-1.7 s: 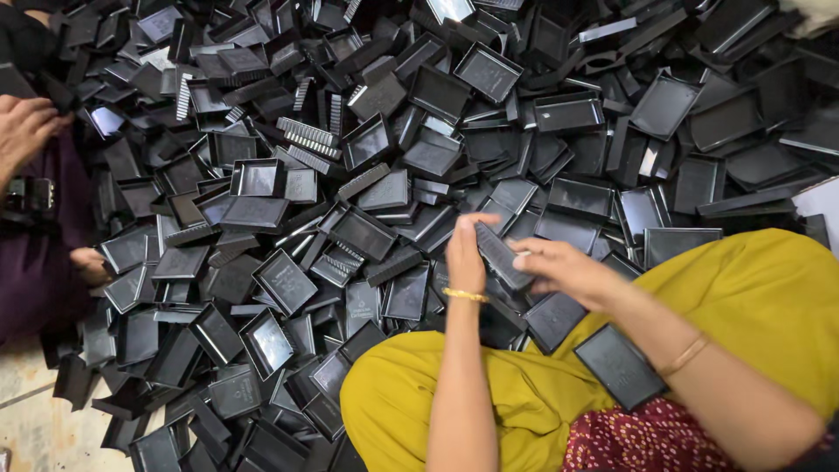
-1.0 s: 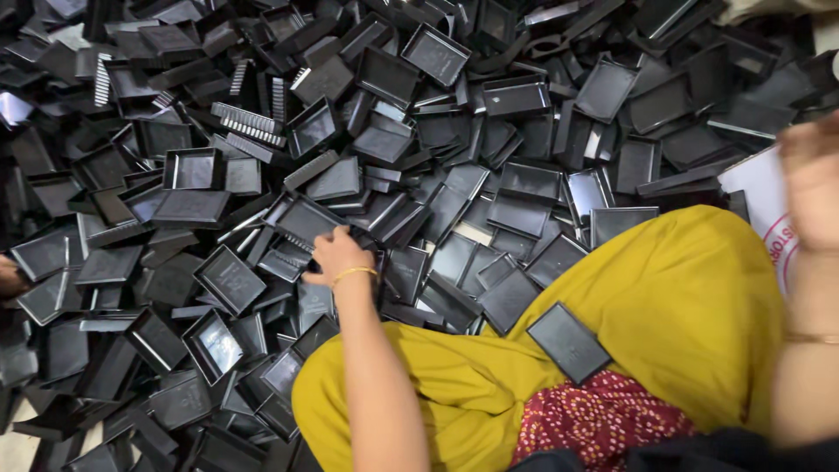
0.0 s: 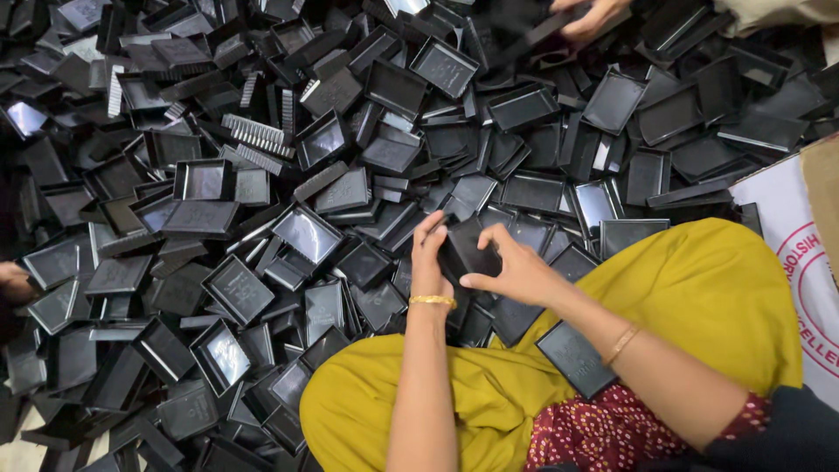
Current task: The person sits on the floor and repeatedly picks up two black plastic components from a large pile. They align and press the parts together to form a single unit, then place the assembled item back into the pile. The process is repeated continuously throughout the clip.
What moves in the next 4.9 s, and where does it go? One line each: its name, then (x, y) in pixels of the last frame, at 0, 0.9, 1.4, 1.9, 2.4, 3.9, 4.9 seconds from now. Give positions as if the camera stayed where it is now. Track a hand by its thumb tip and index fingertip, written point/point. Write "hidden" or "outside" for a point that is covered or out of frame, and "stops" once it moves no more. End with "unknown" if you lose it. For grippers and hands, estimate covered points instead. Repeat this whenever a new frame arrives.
black plastic tray: hidden hidden hidden hidden (446, 219) (476, 280) hidden
black plastic tray: hidden hidden hidden hidden (531, 197) (484, 268) hidden
left hand: (441, 230)/(441, 213) (415, 222)/(429, 234) (454, 278)/(466, 274) (433, 343)/(450, 314) (432, 246)/(424, 227) (432, 223)/(451, 238) (398, 264)/(369, 214)
right hand: (469, 276)/(484, 243) (474, 293)/(482, 276) (800, 168)/(767, 162) (480, 253)/(438, 220) (543, 229)/(550, 193) (488, 299)/(498, 286) (493, 218)/(469, 206)

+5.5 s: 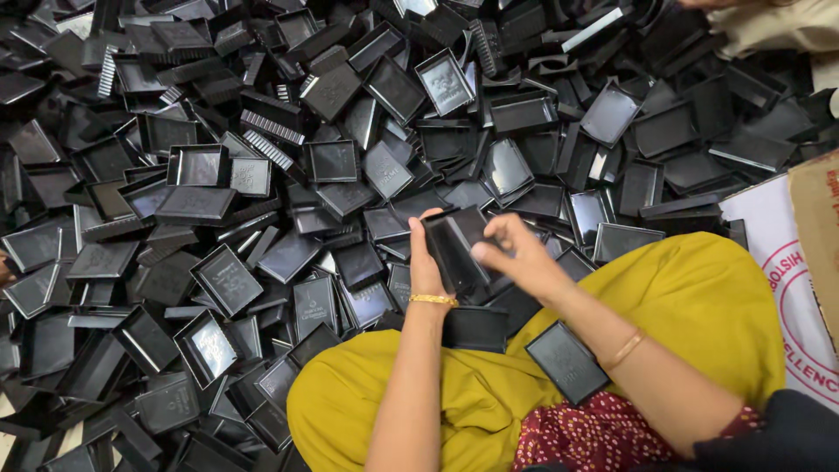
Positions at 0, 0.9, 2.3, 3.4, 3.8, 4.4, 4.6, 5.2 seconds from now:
black plastic tray: (475, 239) (455, 254) hidden hidden hidden hidden hidden hidden
black plastic tray: hidden hidden (423, 243) (456, 249) hidden hidden hidden hidden
black plastic tray: hidden hidden (444, 221) (460, 236) hidden hidden hidden hidden
black plastic tray: hidden hidden hidden hidden hidden (376, 235) (435, 244) (427, 245)
black plastic tray: hidden hidden hidden hidden hidden (467, 266) (516, 201) (443, 222)
left hand: (412, 222)/(440, 214) (401, 219)/(420, 228) (391, 212)/(418, 203) (412, 207)/(407, 227) (394, 234)/(386, 214) (389, 247)/(389, 237) (432, 256)/(430, 233) (387, 215)/(421, 198)
right hand: (474, 257)/(489, 229) (468, 291)/(470, 268) (466, 260)/(466, 222) (486, 257)/(503, 249) (791, 190)/(784, 178) (467, 295)/(478, 247) (519, 234)/(526, 198) (452, 262)/(453, 219)

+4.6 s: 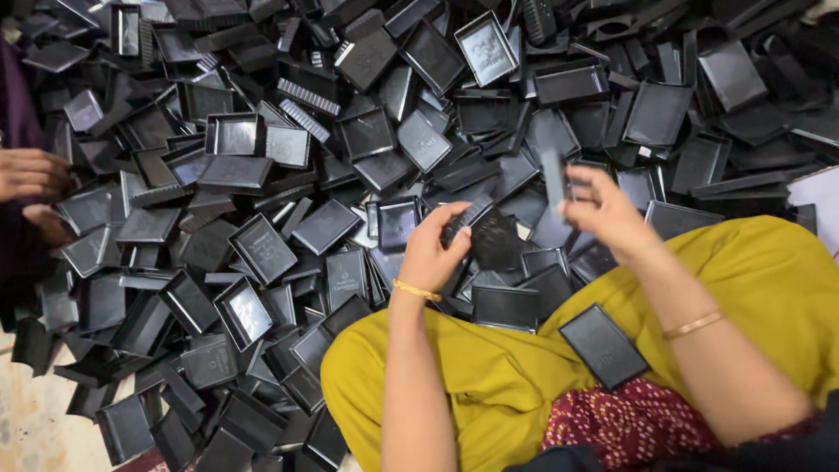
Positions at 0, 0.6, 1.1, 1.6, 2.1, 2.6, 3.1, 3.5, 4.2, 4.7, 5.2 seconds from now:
black plastic tray: (467, 220) (458, 221) (466, 224) (476, 238) (465, 184) stops
black plastic tray: (553, 177) (477, 198) (478, 217) (479, 225) (465, 175) stops
black plastic tray: hidden hidden hidden hidden (419, 211) (431, 202) (478, 230) (463, 231) (473, 237) (481, 230) (498, 256)
black plastic tray: hidden hidden hidden hidden hidden (532, 233) (509, 195) (488, 211) (530, 227) (514, 214) (506, 243)
left hand: (465, 232)/(464, 208) (420, 189)/(455, 172) (425, 189)/(457, 176) (417, 185)/(442, 201) (409, 217)/(389, 203) (411, 200)/(398, 160) (460, 191)/(465, 172) (454, 200)/(455, 177) (466, 202)/(470, 179) (442, 194)/(482, 180) (465, 193)/(474, 207)
right hand: (557, 212)/(565, 174) (487, 239)/(489, 195) (488, 250)/(484, 214) (502, 249)/(517, 231) (569, 233)/(565, 191) (529, 287)/(523, 261) (525, 196)/(525, 183) (512, 223)/(519, 187) (545, 196)/(537, 191) (510, 233)/(527, 174) (510, 252)/(494, 252)

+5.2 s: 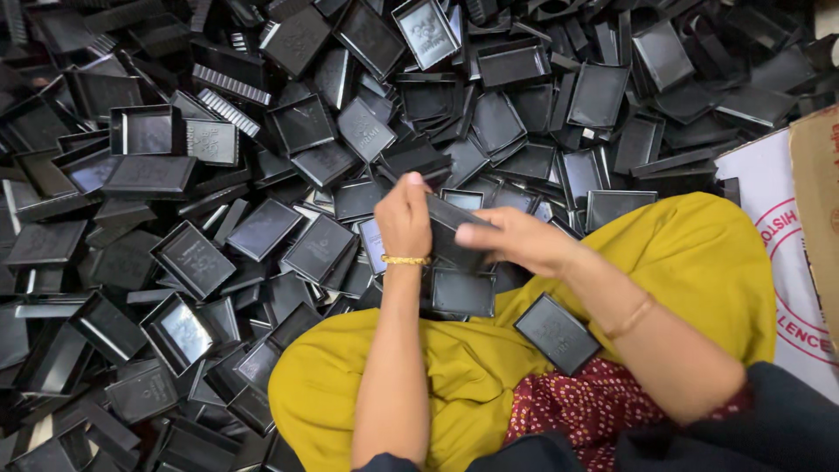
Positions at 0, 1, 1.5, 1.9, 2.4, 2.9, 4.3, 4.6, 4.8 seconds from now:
black plastic tray: (557, 333) (557, 333) (557, 333) (557, 333) (557, 333) (557, 333) (475, 241) (483, 237) hidden
black plastic tray: hidden (421, 197) (455, 215) (465, 224) (481, 253) hidden hidden hidden hidden
black plastic tray: hidden (464, 248) (476, 236) (502, 223) (491, 251) hidden hidden hidden hidden
left hand: (414, 177)/(426, 191) (407, 201)/(390, 176) (462, 197)/(451, 176) (440, 188)/(464, 180) (458, 189)/(480, 208) (488, 246)/(479, 234) (438, 183)/(447, 193) (418, 181)/(426, 190) (392, 185)/(357, 180)
right hand: (464, 236)/(449, 236) (472, 237)/(468, 218) (484, 246)/(497, 233) (502, 222)/(519, 200) (486, 232)/(477, 232) (770, 163)/(736, 140) (488, 219)/(471, 232) (509, 244)/(521, 244) (820, 143)/(786, 143)

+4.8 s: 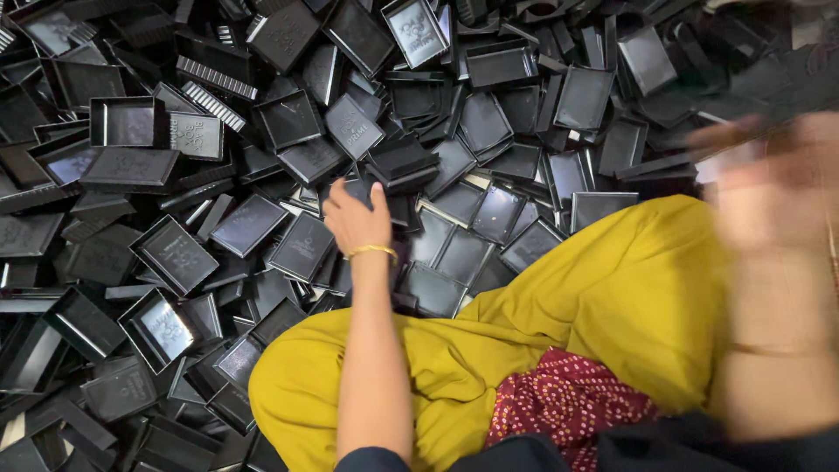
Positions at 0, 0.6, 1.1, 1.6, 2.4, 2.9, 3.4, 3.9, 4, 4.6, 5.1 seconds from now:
black plastic tray: (357, 194) (434, 205) (430, 201) (429, 206) hidden hidden hidden hidden hidden hidden hidden
black plastic tray: hidden (505, 220) (447, 207) (437, 201) hidden hidden hidden hidden hidden hidden hidden
black plastic tray: hidden hidden hidden hidden hidden (412, 205) (403, 218) (410, 220) (421, 220) (430, 234) hidden
black plastic tray: hidden hidden hidden hidden hidden hidden (456, 213) (427, 243) (437, 213) (440, 226) hidden
left hand: (381, 184)/(346, 179) (408, 206)/(411, 187) (412, 186)/(415, 168) (407, 193)/(417, 171) (434, 193)/(413, 155) (401, 202)/(383, 179) (373, 182)/(410, 169) (376, 188)/(397, 171) (381, 191)/(402, 172) (393, 180)/(402, 187) (450, 201)/(427, 184)
right hand: (792, 149)/(761, 149) (520, 210)/(514, 198) (444, 243)/(458, 209) (447, 234)/(445, 197) (808, 163)/(775, 148) (512, 189)/(513, 143) (477, 221)/(480, 180) (426, 280)/(432, 211) (431, 261)/(443, 199) (448, 247)/(441, 235) (803, 135)/(776, 123)

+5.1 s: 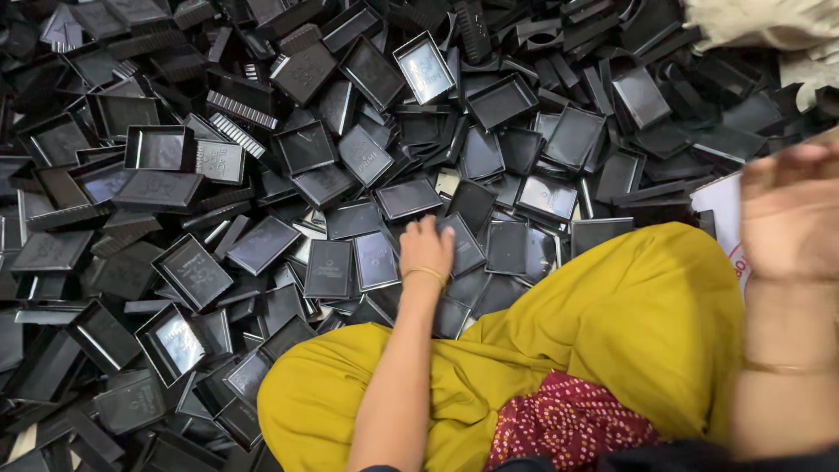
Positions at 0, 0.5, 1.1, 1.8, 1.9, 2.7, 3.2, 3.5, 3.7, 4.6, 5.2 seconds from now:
black plastic tray: (459, 244) (469, 211) (409, 232) (437, 241) (437, 242) hidden hidden hidden hidden hidden hidden
black plastic tray: hidden hidden hidden hidden hidden hidden hidden (438, 221) (436, 221) (432, 276) (442, 284)
black plastic tray: hidden hidden hidden hidden hidden hidden hidden (520, 242) (531, 226) (445, 262) (447, 271)
left hand: (456, 228)/(433, 211) (477, 261)/(476, 240) (360, 203)/(391, 185) (414, 204)/(424, 186) (415, 205)/(427, 187) (405, 160)/(377, 135) (432, 231)/(407, 197) (439, 228)/(410, 194) (422, 220)/(417, 192) (406, 232)/(432, 223) (397, 226)/(412, 242)
right hand: (791, 172)/(764, 161) (499, 211)/(502, 171) (494, 210)/(517, 177) (452, 248)/(454, 203) (450, 250)/(450, 204) (729, 214)/(706, 193) (487, 259)/(496, 205) (529, 218)/(528, 205) (537, 199)/(544, 189) (457, 286)/(459, 244) (457, 300)/(464, 282)

